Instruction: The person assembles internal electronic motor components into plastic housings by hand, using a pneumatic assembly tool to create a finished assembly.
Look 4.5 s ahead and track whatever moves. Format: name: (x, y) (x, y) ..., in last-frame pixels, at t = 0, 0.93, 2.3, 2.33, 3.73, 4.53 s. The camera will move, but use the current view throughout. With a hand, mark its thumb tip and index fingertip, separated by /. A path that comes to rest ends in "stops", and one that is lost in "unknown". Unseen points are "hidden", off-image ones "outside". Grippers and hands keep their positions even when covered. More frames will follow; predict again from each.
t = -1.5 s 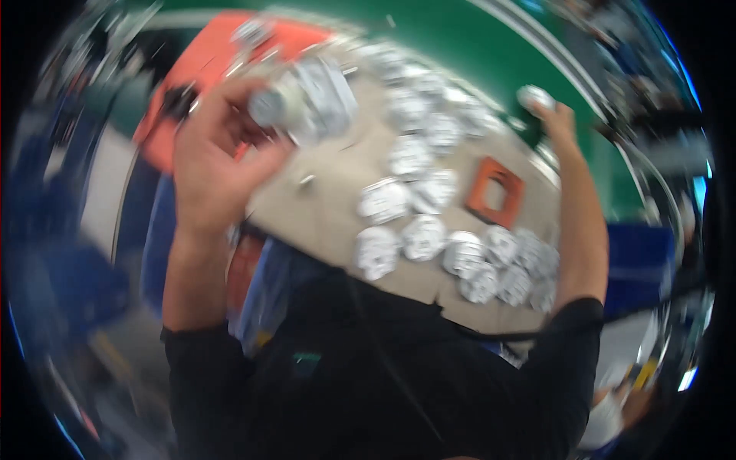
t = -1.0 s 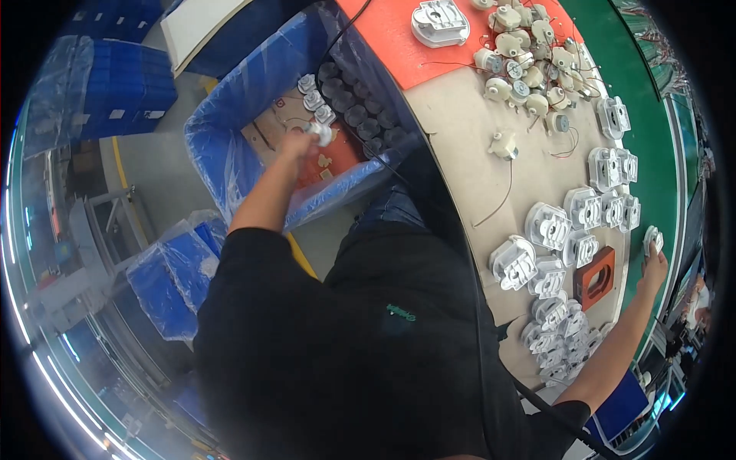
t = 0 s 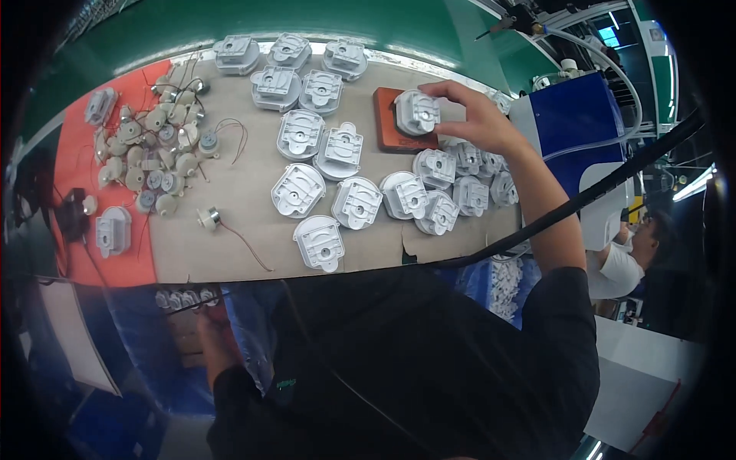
white plastic housing: (417, 112) (413, 128) stops
small motor with wires: (209, 143) (207, 136) (433, 111) (431, 111) (402, 98) (474, 88)
left hand: (205, 299)/(211, 298) (213, 148)/(209, 123) (444, 110)/(415, 89) (445, 107)/(417, 89) (381, 82)/(368, 81) (434, 93)/(433, 101)
right hand: (440, 126)/(429, 90) (439, 134)/(427, 93) (428, 125)/(422, 98) (428, 123)/(423, 98) (407, 108)/(400, 70) (462, 96)/(465, 78)

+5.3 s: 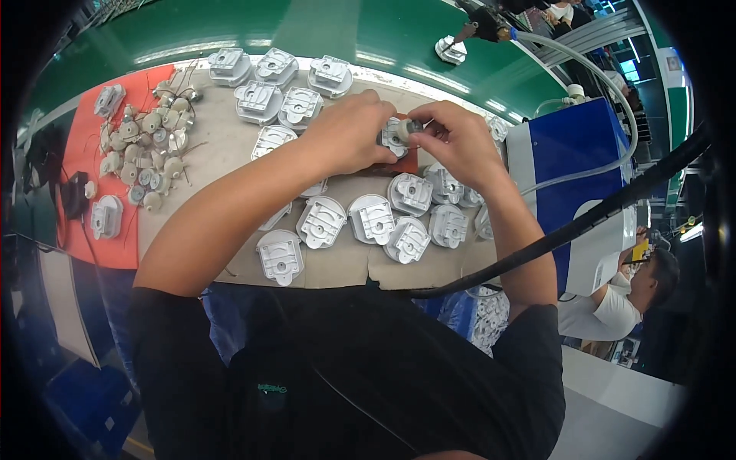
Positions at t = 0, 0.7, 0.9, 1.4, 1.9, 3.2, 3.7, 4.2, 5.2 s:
small motor with wires: (407, 131) (391, 132) (400, 132) stops
black pneumatic screwdriver: (488, 23) (488, 23) (488, 23) (498, 3) (481, 76) (461, 88) (452, 91) (457, 77) (427, 79)
right hand: (417, 136)/(415, 112) (407, 140)/(403, 121) (412, 143)/(409, 105) unknown

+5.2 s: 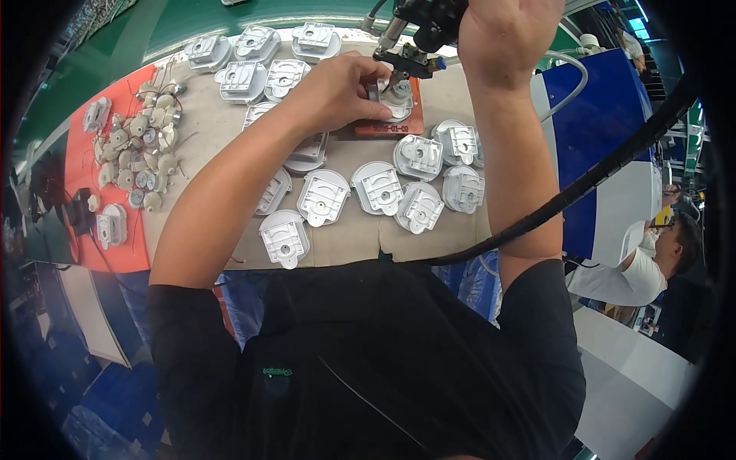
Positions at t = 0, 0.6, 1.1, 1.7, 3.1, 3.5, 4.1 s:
black pneumatic screwdriver: (419, 30) (414, 26) (417, 23) (414, 28) (399, 17) outside outside
left hand: (384, 115)/(382, 78) (376, 85)/(376, 79) (376, 88)/(376, 80) (375, 89)/(376, 81) (352, 70)/(363, 69) (194, 1)/outside (124, 46)/(126, 29)

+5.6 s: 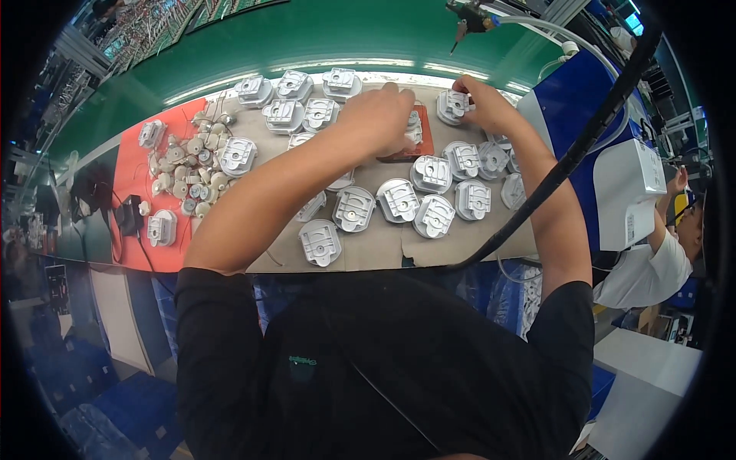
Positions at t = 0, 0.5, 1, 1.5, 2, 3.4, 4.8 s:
white plastic housing: (411, 129) (398, 108) (137, 310) (249, 328) (282, 293) hidden hidden
small motor with wires: hidden (389, 91) (130, 325) (242, 333) hidden hidden hidden
white plastic housing: (453, 107) (447, 93) (407, 125) (451, 110) (457, 110) (407, 129) (407, 129)
small motor with wires: hidden hidden hidden hidden hidden (226, 180) (231, 131)
left hand: (412, 141)/(399, 110) (394, 123)/(370, 89) (144, 319)/(130, 315) (252, 328)/(243, 336) (277, 289)/(280, 295) (221, 192)/(213, 178) (210, 141)/(216, 115)
right hand: (464, 119)/(456, 88) (455, 108)/(455, 80) (433, 134)/(417, 106) (472, 118)/(454, 85) (477, 120)/(461, 88) (455, 141)/(439, 97) (416, 151)/(410, 104)

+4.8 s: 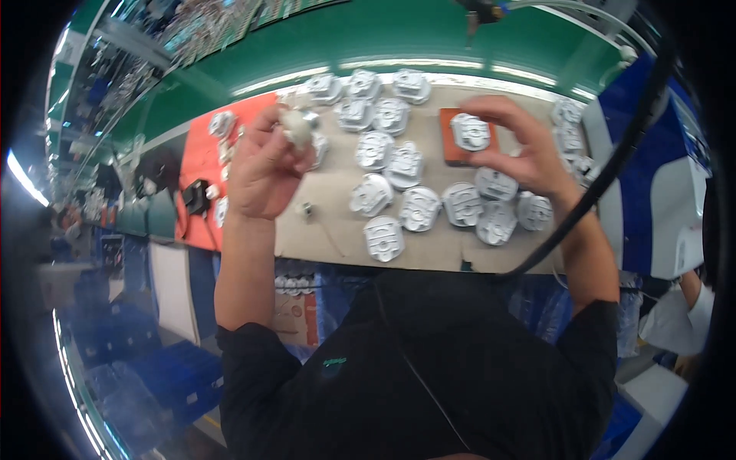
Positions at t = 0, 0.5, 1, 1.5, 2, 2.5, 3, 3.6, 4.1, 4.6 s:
small motor with wires: (298, 127) (496, 97) (477, 123) stops
black pneumatic screwdriver: (483, 10) (483, 10) (483, 10) (483, 10) (483, 10) (518, 29) (508, 73) (508, 72) (506, 77) (495, 55)
left hand: (278, 134)/(284, 111) (465, 109)/(461, 97) (465, 142)/(461, 116) (468, 145)/(466, 117) (464, 145)/(463, 116) (462, 140)/(463, 113) (461, 140)/(463, 118) (465, 137)/(468, 113) stops
right hand: (477, 154)/(470, 107) (500, 108)/(499, 90) (485, 128)/(478, 109) (487, 127)/(474, 111) (529, 46)/(538, 25) unknown

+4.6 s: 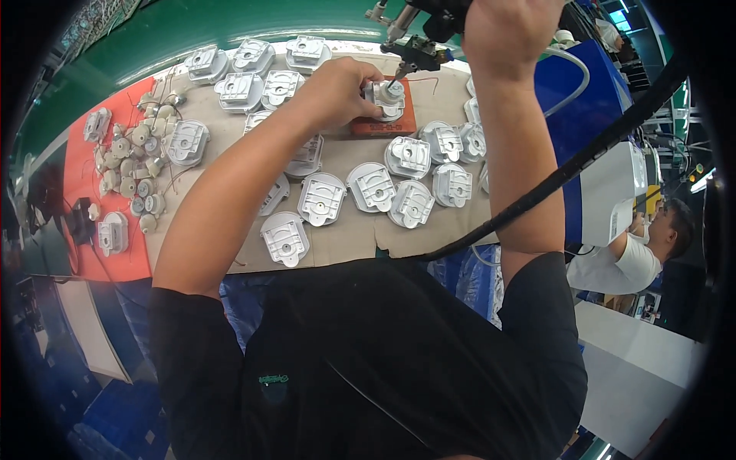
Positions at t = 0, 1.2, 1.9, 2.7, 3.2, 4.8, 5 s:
white plastic housing: (388, 101) (389, 102) (379, 102) (96, 206) (228, 316) hidden hidden
small motor with wires: (392, 91) (392, 91) (388, 92) (67, 248) (218, 327) hidden hidden
white plastic housing: hidden hidden (440, 1) (393, 6) (421, 4) (395, 100) (395, 101)
black pneumatic screwdriver: (425, 23) (404, 45) outside outside stops
left hand: (376, 114)/(379, 85) (378, 115)/(379, 81) (371, 115)/(370, 83) (101, 260)/(66, 226) (230, 321)/(230, 323) (121, 276)/(122, 276) (149, 215)/(136, 208)

